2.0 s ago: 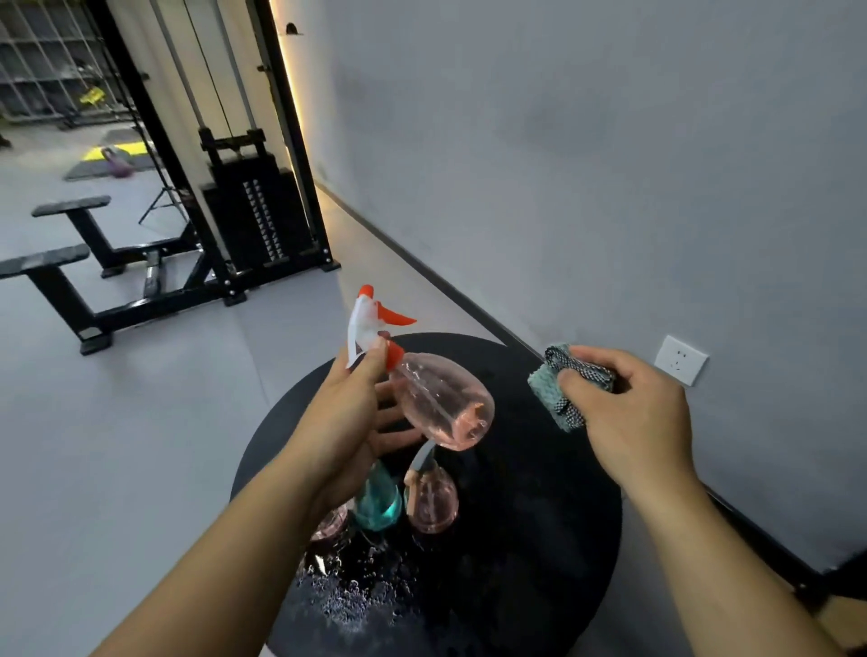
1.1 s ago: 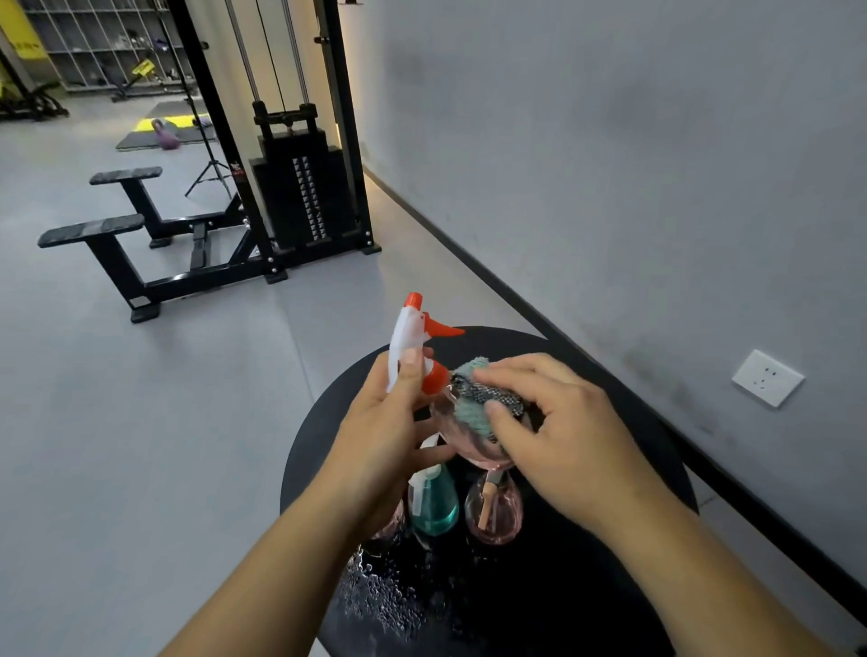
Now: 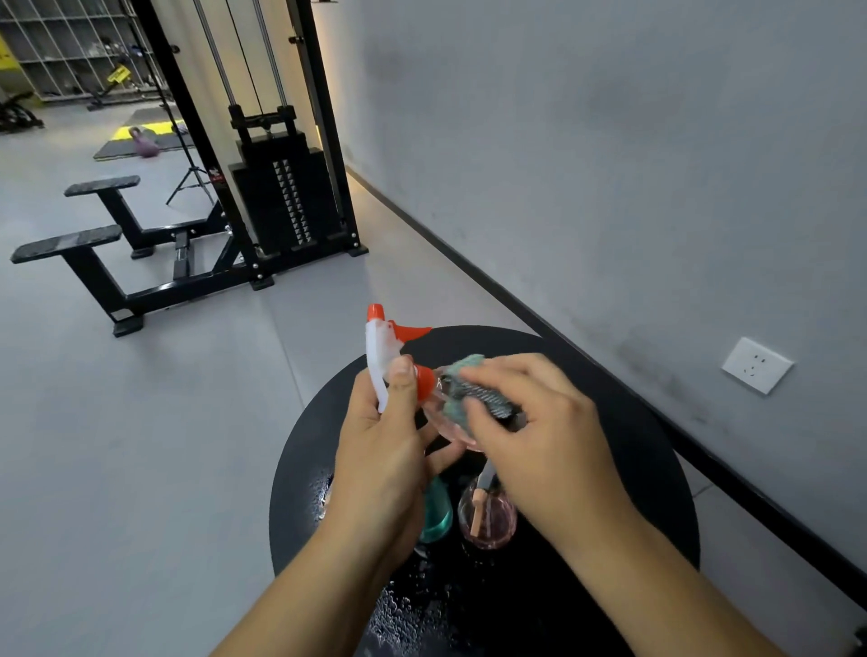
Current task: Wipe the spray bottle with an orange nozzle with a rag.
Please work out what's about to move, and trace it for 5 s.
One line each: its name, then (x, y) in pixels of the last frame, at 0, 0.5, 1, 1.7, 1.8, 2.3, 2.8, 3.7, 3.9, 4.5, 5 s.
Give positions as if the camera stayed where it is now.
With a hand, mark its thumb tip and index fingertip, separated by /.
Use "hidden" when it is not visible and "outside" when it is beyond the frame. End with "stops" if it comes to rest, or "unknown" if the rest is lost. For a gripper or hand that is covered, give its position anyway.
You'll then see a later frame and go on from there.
green and black mesh rag: (474, 393) (476, 393) (521, 389) (481, 382) (484, 384) (469, 390) (494, 385) (503, 381) (505, 386) stops
left hand: (407, 357)/(430, 365) (390, 355)/(416, 358) (380, 351)/(403, 353) (376, 353)/(404, 360) (392, 357)/(418, 366) (404, 363)/(428, 360) (410, 368)/(432, 358) (373, 351)/(411, 353) (393, 356)/(408, 357) (396, 365)/(400, 365) (395, 367)/(386, 361)
right hand: (476, 405)/(461, 373) (475, 403)/(461, 373) (515, 378)/(510, 350) (501, 391)/(483, 340) (497, 401)/(476, 349) (488, 398)/(461, 360) (515, 381)/(489, 346) (518, 380)/(496, 345) (516, 385)/(494, 351) (511, 390)/(492, 357) (508, 395)/(494, 362)

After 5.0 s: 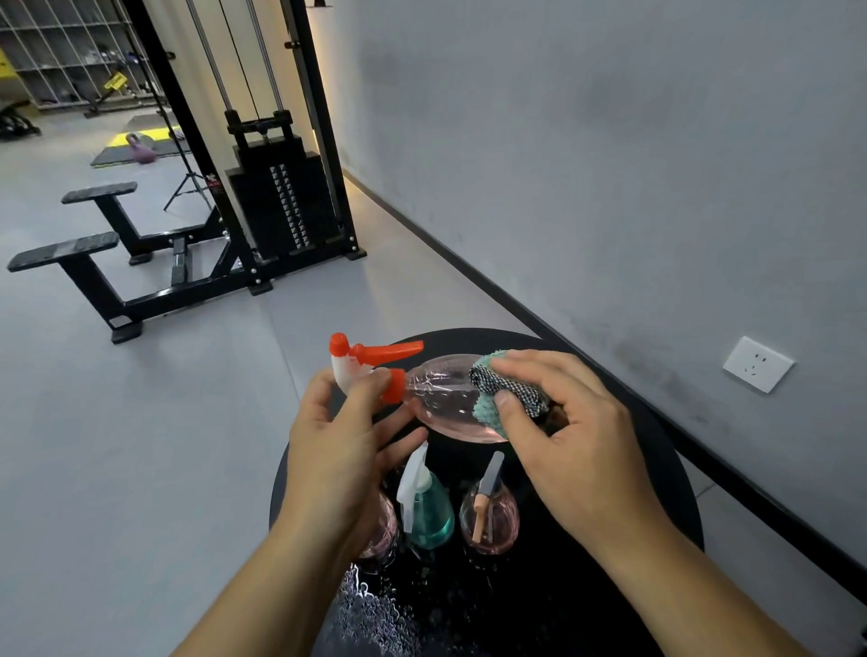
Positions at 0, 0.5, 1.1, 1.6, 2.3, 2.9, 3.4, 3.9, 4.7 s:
clear pink spray bottle with orange nozzle: (431, 393) (451, 408) (445, 410) (450, 412) (443, 401) (446, 404) (451, 405) (454, 401) (447, 391)
green and black mesh rag: (501, 393) (501, 401) (480, 401) (486, 404) (509, 397) (496, 396) (509, 399) (521, 393) (518, 393)
left hand: (393, 373)/(384, 367) (414, 387)/(404, 382) (409, 392)/(400, 392) (413, 392)/(406, 389) (394, 385)/(385, 380) (399, 385)/(389, 381) (409, 382)/(394, 377) (404, 381)/(394, 369) (387, 384)/(405, 387)
right hand: (508, 400)/(494, 366) (509, 403)/(488, 377) (489, 431)/(471, 385) (492, 417)/(467, 383) (522, 396)/(499, 363) (510, 405)/(484, 372) (522, 398)/(497, 368) (528, 390)/(510, 360) (521, 397)/(508, 362)

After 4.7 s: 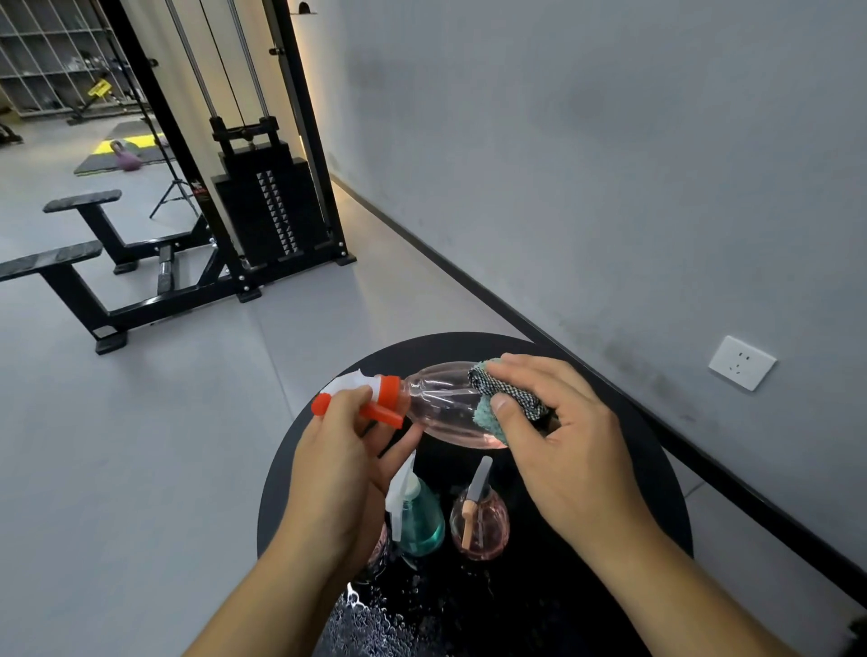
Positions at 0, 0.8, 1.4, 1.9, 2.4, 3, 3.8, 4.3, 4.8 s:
clear pink spray bottle with orange nozzle: (431, 398) (422, 388) (422, 387) (435, 389) (449, 392) (459, 400) (441, 395) (450, 407) (464, 401)
green and black mesh rag: (501, 398) (494, 403) (489, 408) (503, 403) (511, 401) (487, 396) (478, 397) (481, 406) (533, 395)
left hand: (370, 392)/(388, 395) (354, 373)/(358, 354) (346, 373)/(349, 353) (361, 389)/(365, 355) (378, 392)/(383, 363) (399, 401)/(407, 369) (372, 403)/(380, 370) (389, 413)/(395, 377) (394, 409)/(396, 370)
right hand: (504, 402)/(490, 367) (487, 417)/(479, 382) (484, 420)/(477, 388) (500, 414)/(497, 377) (511, 405)/(505, 368) (493, 396)/(481, 363) (482, 411)/(476, 369) (488, 408)/(473, 374) (539, 386)/(525, 362)

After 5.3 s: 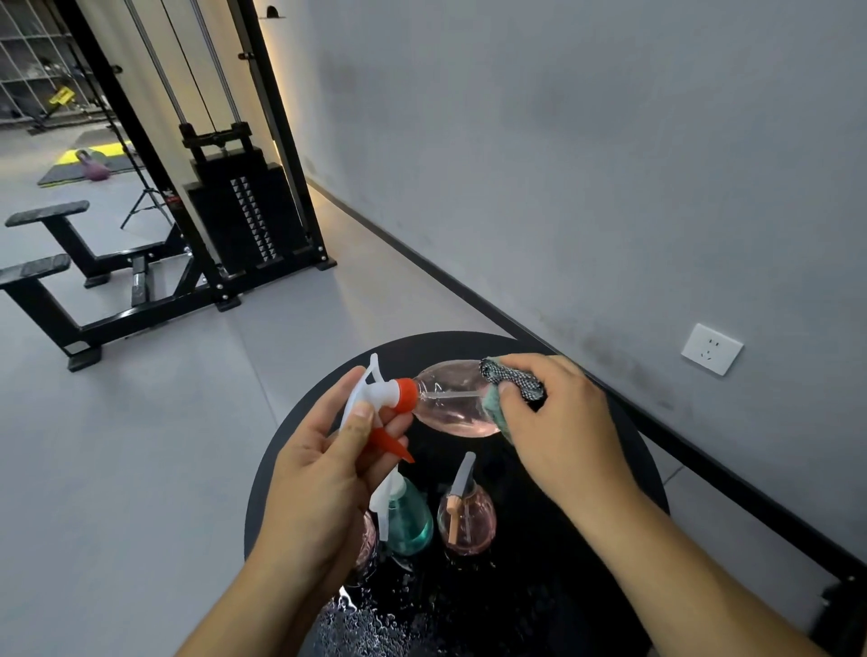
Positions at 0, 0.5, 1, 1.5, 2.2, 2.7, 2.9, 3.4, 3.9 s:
clear pink spray bottle with orange nozzle: (436, 397) (422, 394) (427, 395) (427, 396) (435, 396) (403, 399) (388, 418) stops
green and black mesh rag: (508, 389) (480, 391) (467, 396) (465, 399) (501, 389) (471, 405) (450, 428) stops
left hand: (361, 408)/(367, 374) (347, 406)/(356, 377) (359, 408)/(365, 375) (357, 405)/(365, 372) (354, 407)/(367, 372) (370, 372)/(373, 380) (363, 382)/(350, 393) (346, 370)/(364, 383) (355, 387)/(357, 400)
right hand: (513, 381)/(497, 356) (481, 397)/(468, 369) (471, 408)/(456, 377) (476, 410)/(459, 376) (495, 385)/(487, 357) (466, 423)/(457, 384) (450, 446)/(438, 404) stops

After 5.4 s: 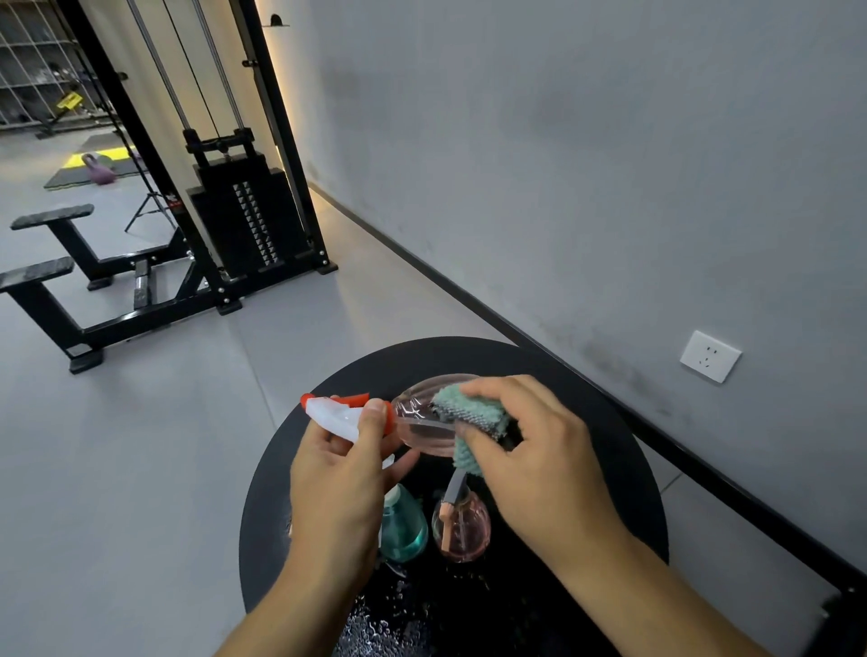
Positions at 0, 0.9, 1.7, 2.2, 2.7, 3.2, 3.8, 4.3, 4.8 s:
clear pink spray bottle with orange nozzle: (412, 416) (408, 423) (409, 407) (422, 423) (411, 417) (401, 417) (393, 420) (363, 415) (391, 449)
green and black mesh rag: (470, 420) (457, 412) (464, 399) (446, 412) (474, 403) (478, 412) (467, 424) (497, 408) (509, 413)
left hand: (373, 401)/(375, 407) (365, 407)/(370, 397) (363, 397)/(355, 368) (384, 407)/(382, 372) (354, 402)/(354, 379) (334, 393)/(349, 384) (387, 399)/(368, 371) (336, 381)/(363, 386) (401, 423)/(397, 418)
right hand: (465, 428)/(460, 392) (455, 427)/(447, 381) (473, 420)/(458, 384) (463, 429)/(441, 400) (486, 413)/(467, 390) (486, 418)/(469, 401) (469, 429)/(454, 413) (493, 409)/(480, 391) (506, 409)/(494, 395)

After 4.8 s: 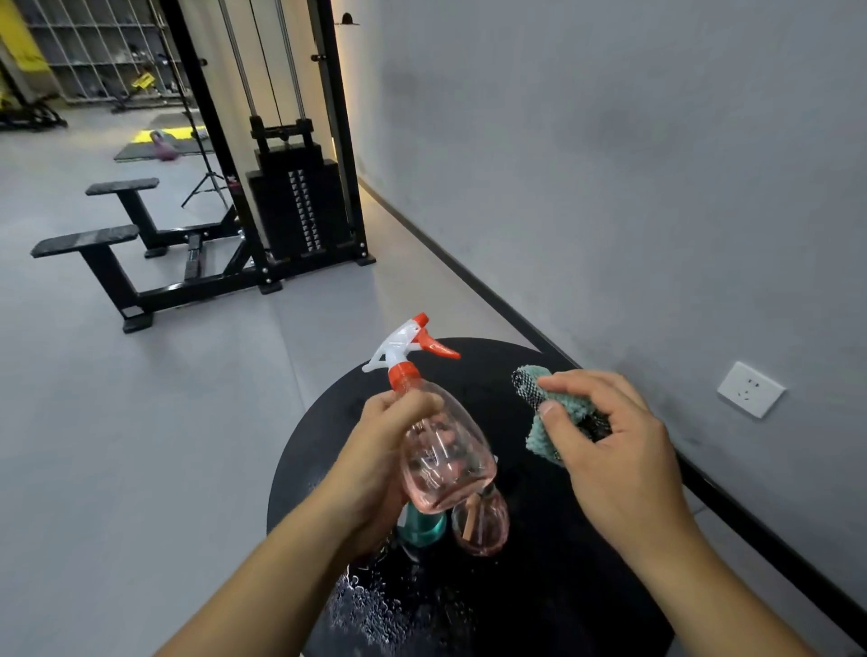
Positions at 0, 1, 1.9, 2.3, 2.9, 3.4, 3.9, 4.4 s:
clear pink spray bottle with orange nozzle: (433, 431) (486, 472) (469, 466) (467, 472) (474, 469) (475, 470) (467, 458) (457, 444)
green and black mesh rag: (553, 410) (534, 377) (499, 382) (494, 394) (524, 385) (526, 385) (523, 386) (510, 405)
left hand: (449, 407)/(439, 404) (511, 485)/(495, 434) (489, 482)/(481, 433) (493, 491)/(480, 439) (497, 489)/(482, 431) (502, 487)/(486, 429) (484, 477)/(482, 426) (475, 461)/(465, 410)
right hand: (549, 407)/(541, 391) (540, 395)/(531, 364) (504, 425)/(487, 379) (511, 426)/(481, 390) (544, 417)/(526, 377) (523, 411)/(517, 376) (532, 416)/(522, 388) (522, 427)/(508, 405)

